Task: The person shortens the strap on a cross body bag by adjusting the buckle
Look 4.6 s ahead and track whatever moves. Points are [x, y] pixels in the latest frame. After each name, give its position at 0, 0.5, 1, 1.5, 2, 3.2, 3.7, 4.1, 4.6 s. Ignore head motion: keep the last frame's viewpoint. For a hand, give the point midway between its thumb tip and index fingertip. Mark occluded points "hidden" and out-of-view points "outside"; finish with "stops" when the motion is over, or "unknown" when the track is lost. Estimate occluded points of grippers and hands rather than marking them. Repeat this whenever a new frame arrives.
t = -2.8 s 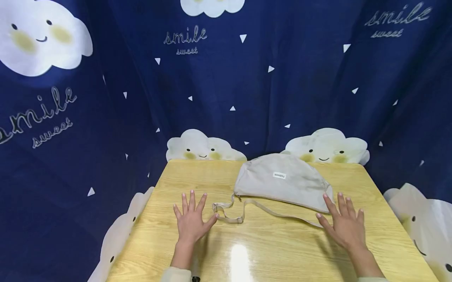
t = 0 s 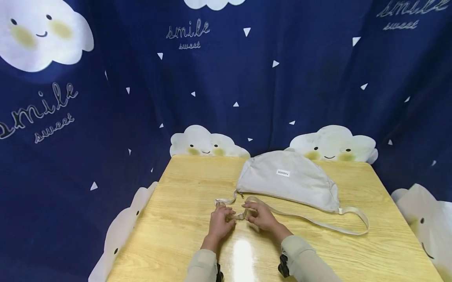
left hand: [237, 216] [234, 215] [236, 215] [239, 211] [241, 211] [248, 219] [249, 217] [250, 216] [250, 212]
right hand: [246, 212] [248, 214] [250, 217] [253, 210] [256, 209] [259, 214] [263, 212] [258, 210] [252, 208]

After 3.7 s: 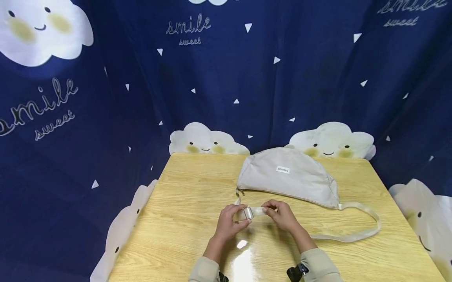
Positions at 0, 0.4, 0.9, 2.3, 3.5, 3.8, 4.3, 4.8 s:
right hand: [264, 208] [259, 207] [253, 205] [260, 204] [257, 206] [262, 210] [261, 207] [261, 206]

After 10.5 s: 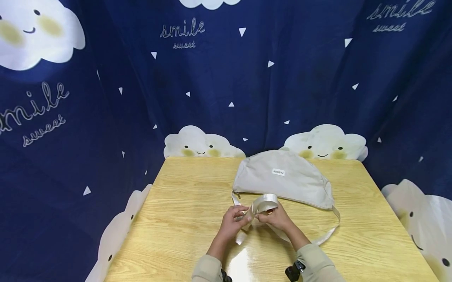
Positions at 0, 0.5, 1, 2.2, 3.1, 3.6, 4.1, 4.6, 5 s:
left hand: [250, 213] [251, 214] [252, 216] [246, 211] [241, 208] [253, 212] [243, 210] [229, 206] [226, 203]

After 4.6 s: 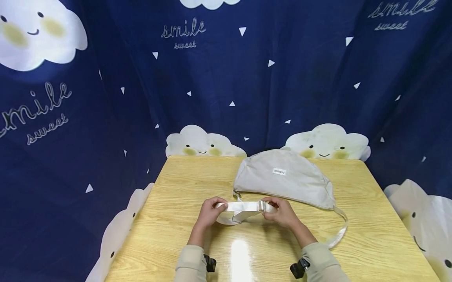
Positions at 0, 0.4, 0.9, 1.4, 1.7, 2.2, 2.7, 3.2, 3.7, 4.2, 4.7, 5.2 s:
left hand: [229, 205] [227, 202] [248, 212] [258, 214] [259, 213] [260, 214] [261, 214] [259, 216] [258, 216] [258, 217] [260, 221] [258, 216]
right hand: [263, 208] [262, 208] [261, 209] [262, 213] [262, 213] [265, 213] [277, 217] [270, 216] [269, 218] [268, 216] [263, 218] [270, 218]

